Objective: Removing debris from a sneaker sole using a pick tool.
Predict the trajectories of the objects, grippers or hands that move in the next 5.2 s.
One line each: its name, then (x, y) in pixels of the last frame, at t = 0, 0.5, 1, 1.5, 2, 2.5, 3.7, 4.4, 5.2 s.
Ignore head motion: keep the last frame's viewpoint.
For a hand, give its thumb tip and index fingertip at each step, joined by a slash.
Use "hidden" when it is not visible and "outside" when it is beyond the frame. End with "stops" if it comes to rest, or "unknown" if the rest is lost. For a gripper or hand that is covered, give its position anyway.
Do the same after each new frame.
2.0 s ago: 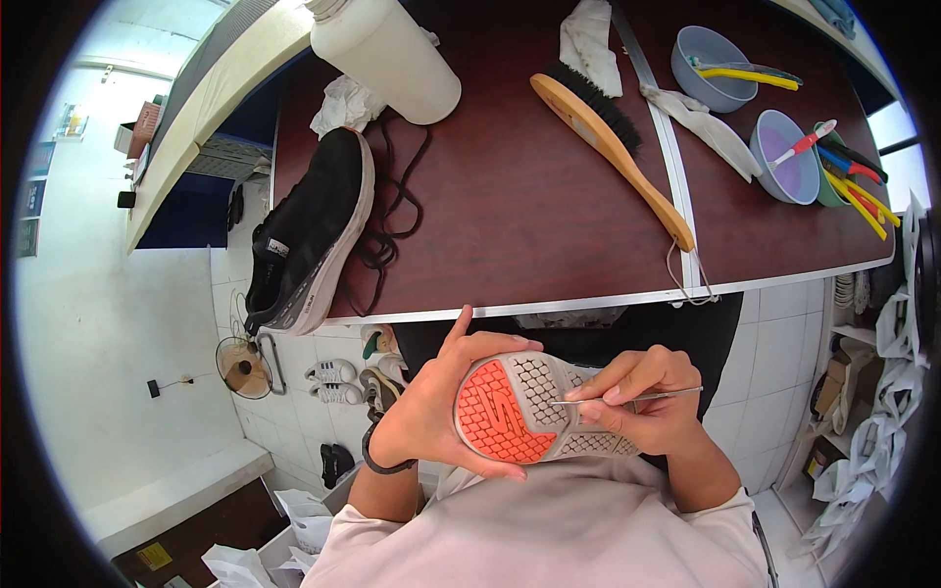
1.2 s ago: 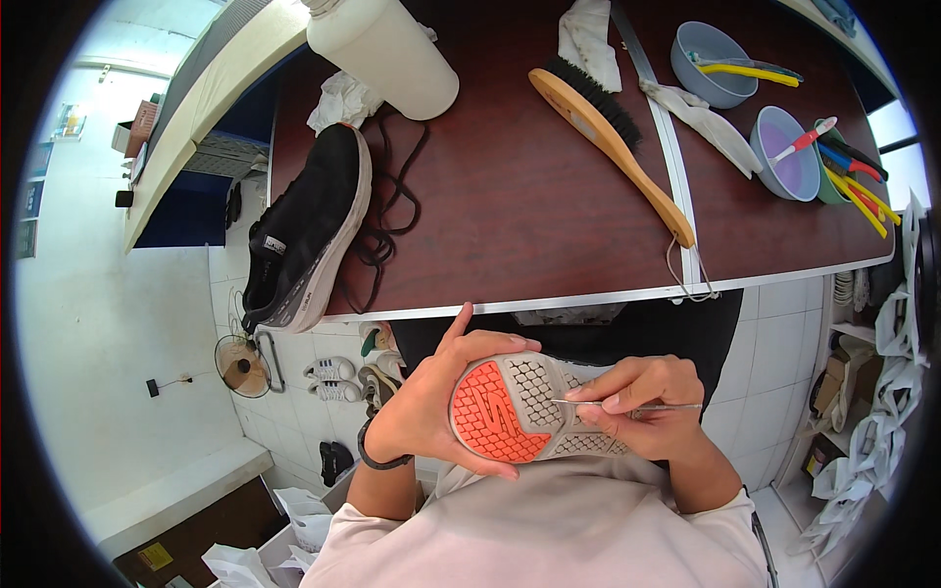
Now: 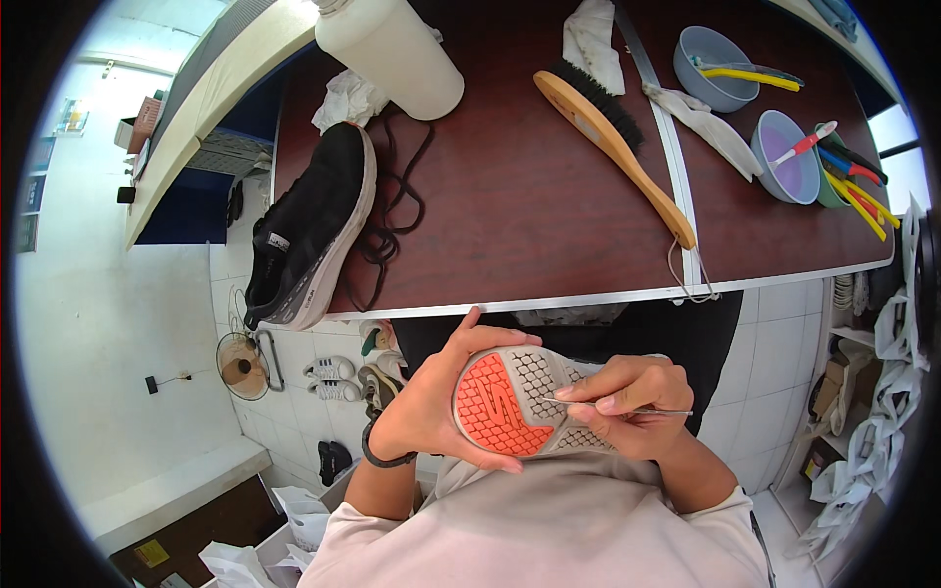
thin metal pick tool: (617, 407) (614, 430) (591, 445) (610, 445) (623, 427) (630, 423) (641, 415) (653, 433) (592, 205)
left hand: (513, 481)/(517, 338) (518, 481)/(519, 338) (519, 478)/(517, 339) (517, 482)/(519, 341) (514, 482)/(519, 340) (513, 485)/(521, 347) (502, 467)/(485, 333) (514, 420)/(497, 318) (517, 436)/(501, 322)
right hand: (569, 414)/(603, 408) (566, 428)/(601, 427) (562, 432)/(591, 452) (557, 434)/(590, 435) (577, 424)/(605, 421) (575, 429)/(608, 421) (600, 422)/(628, 406) (595, 402)/(599, 378) (612, 250)/(590, 218)

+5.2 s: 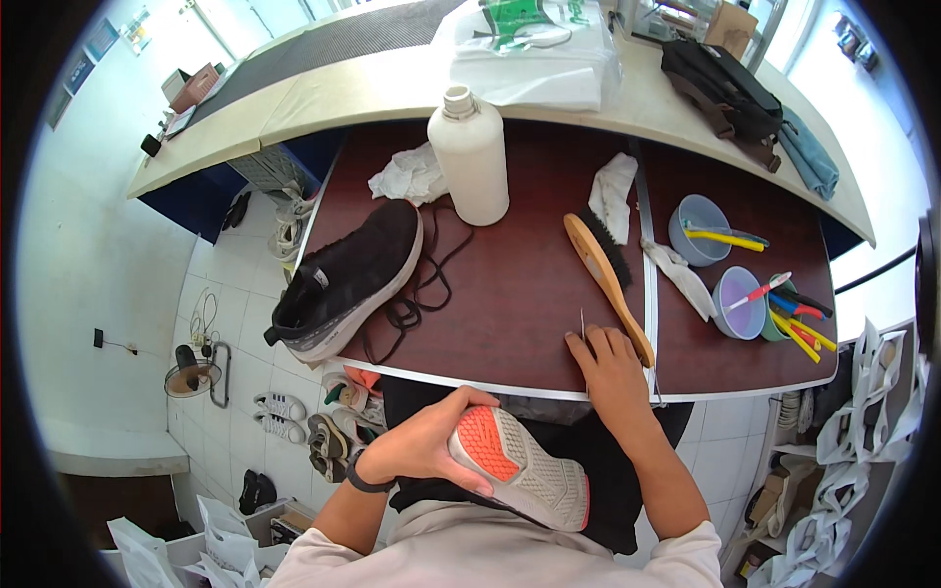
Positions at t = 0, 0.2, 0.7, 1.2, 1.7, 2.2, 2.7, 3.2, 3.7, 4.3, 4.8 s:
sneaker with orange and grey sole: (520, 467) (523, 469) (509, 432) (490, 458) (480, 468) (509, 475) (485, 475) (500, 504) (516, 520) (472, 472) (490, 459)
thin metal pick tool: (584, 329) (570, 361) stops
wooden shoe brush: (607, 279) (605, 271) (611, 274) (589, 426) (537, 463) (562, 415) (501, 492) (556, 425) (489, 493) (531, 461) (537, 410)
left hand: (493, 496)/(493, 406) (492, 488)/(499, 402) (509, 481)/(514, 401) (486, 513)/(495, 381) (483, 497)/(453, 380) (484, 495)/(453, 380) (480, 511)/(444, 392) (471, 528)/(441, 405) (467, 521)/(438, 398) (472, 501)/(458, 381) (505, 511)/(470, 383)
right hand: (588, 366)/(577, 338) (605, 353)/(604, 320) (619, 326)/(627, 287) (601, 465)/(598, 438) (567, 481)/(556, 452) (586, 440)/(568, 414) (550, 484)/(532, 461) (567, 459)/(571, 420) (533, 494)/(526, 458) (558, 467)/(552, 438) (551, 453)/(552, 426)

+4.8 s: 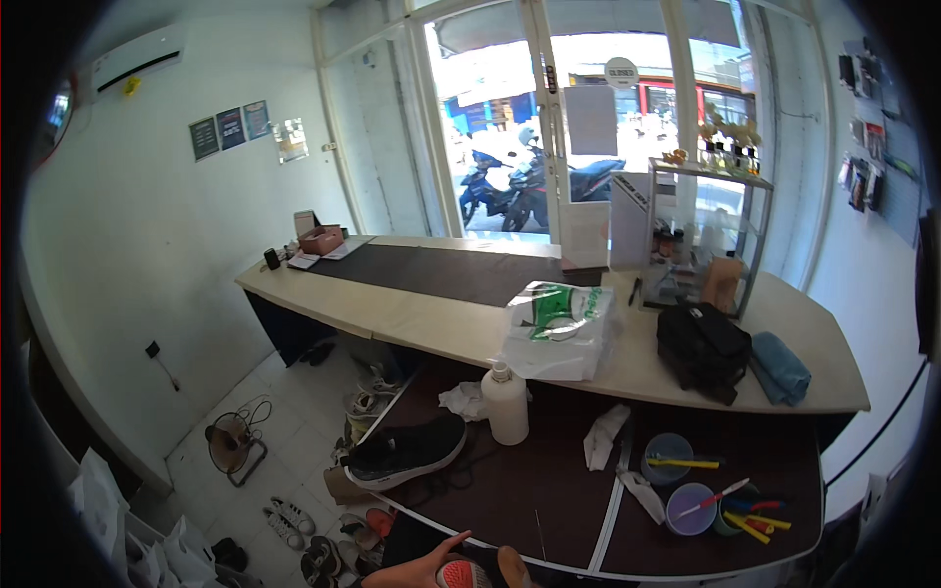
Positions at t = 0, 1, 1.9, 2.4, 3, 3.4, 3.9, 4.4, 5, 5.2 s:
sneaker with orange and grey sole: (465, 576) (457, 586) outside outside outside outside outside outside outside outside
thin metal pick tool: (540, 534) (540, 534) (540, 534) (540, 534) (551, 522) (544, 525) (552, 554) outside outside outside
wooden shoe brush: (515, 569) outside outside (587, 497) (578, 505) stops
left hand: outside/(469, 529) outside/(474, 561) outside outside outside outside outside outside outside outside
right hand: outside/(524, 585) outside outside (605, 509)/(611, 498) (564, 525)/(571, 523) (561, 530)/(562, 523) (560, 558)/(550, 549) outside/(548, 585) outside outside

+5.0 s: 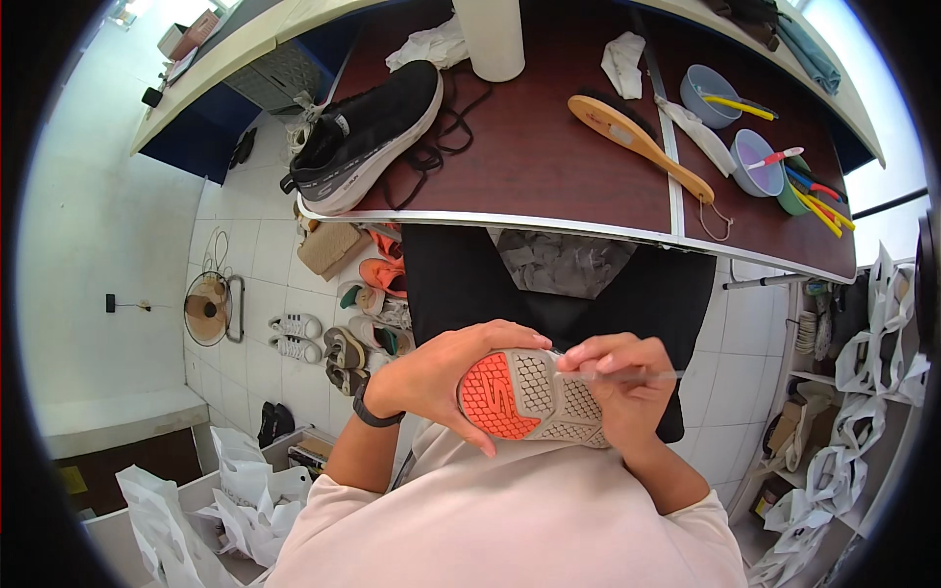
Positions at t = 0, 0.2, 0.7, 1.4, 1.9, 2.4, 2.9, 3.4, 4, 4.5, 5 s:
thin metal pick tool: (620, 376) (623, 385) (615, 382) (615, 385) (606, 392) (604, 393) (605, 337) (607, 381) (611, 397) (610, 396) (611, 370)
left hand: (492, 459)/(543, 343) (494, 456)/(542, 342) (495, 455)/(542, 341) (497, 455)/(542, 340) (502, 454)/(543, 339) (505, 448)/(540, 333) (504, 450)/(540, 334) (505, 445)/(539, 330) stops
right hand: (583, 372)/(604, 360) (587, 384)/(599, 373) (578, 387)/(585, 370) (574, 395)/(600, 384) (565, 398)/(586, 398) (559, 392)/(584, 394) (560, 366)/(592, 353) (558, 381)/(584, 381) (564, 386)/(593, 389) (557, 393)/(585, 395) (554, 374)/(586, 377)

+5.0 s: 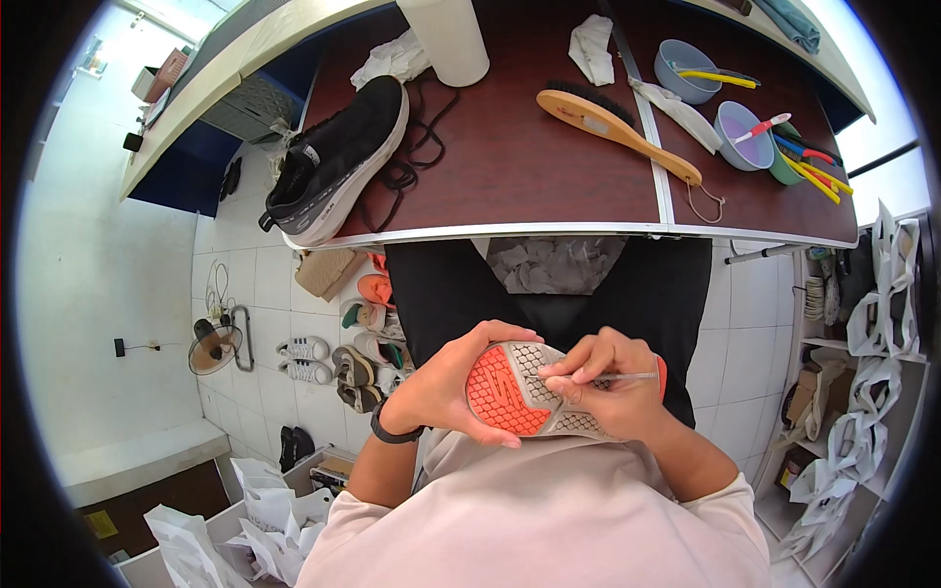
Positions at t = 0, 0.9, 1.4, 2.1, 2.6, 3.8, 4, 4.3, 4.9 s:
sneaker with orange and grey sole: (556, 394) (546, 364) (561, 366) (564, 407) (563, 411) (565, 410) (564, 410) (564, 404) (565, 402)
thin metal pick tool: (606, 378) (636, 387) (662, 336) (617, 386) (614, 414) (615, 412) (609, 424) (597, 432) (612, 393)
left hand: (515, 454)/(530, 338) (523, 364)/(516, 301) (520, 387)/(508, 278) (512, 467)/(537, 354) (516, 469)/(541, 355) (520, 465)/(542, 357) (524, 465)/(543, 356) (527, 460)/(543, 352) (522, 456)/(537, 346)
right hand: (550, 383)/(584, 383) (578, 354)/(567, 341) (593, 345)/(588, 281) (580, 391)/(577, 377) (562, 414)/(587, 406) (564, 411)/(590, 407) (558, 412)/(583, 410) (557, 414)/(578, 415) (564, 392)/(587, 387)

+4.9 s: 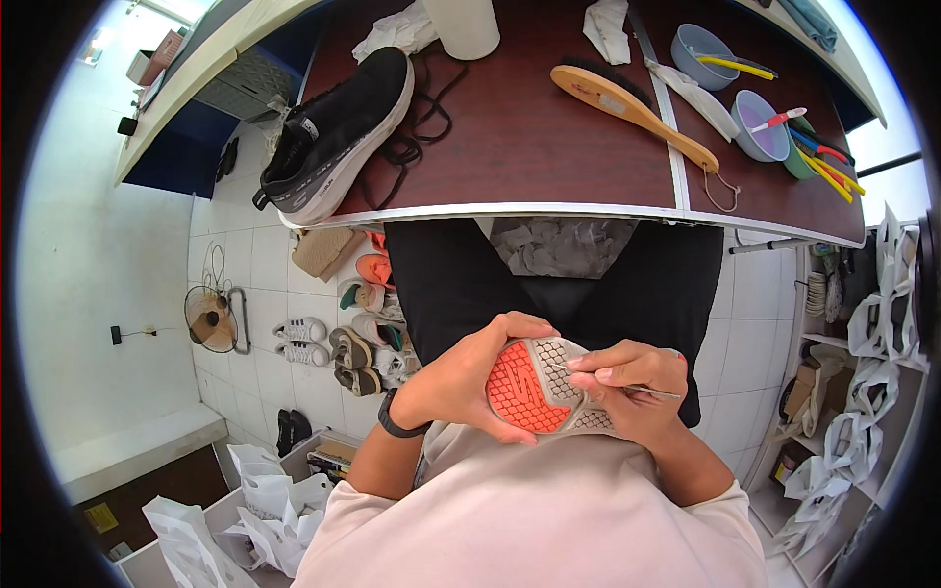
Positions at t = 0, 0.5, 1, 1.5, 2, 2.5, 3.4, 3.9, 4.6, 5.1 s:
thin metal pick tool: (625, 384) (626, 370) (616, 402) (617, 390) (616, 401) (601, 408) (620, 403) (623, 401) (612, 404) (621, 395)
right hand: (575, 381)/(599, 377) (577, 381)/(594, 373) (573, 387)/(589, 387) (570, 385)/(590, 382) (565, 391)/(587, 389) (565, 390)/(586, 399) (573, 391)/(589, 390) stops

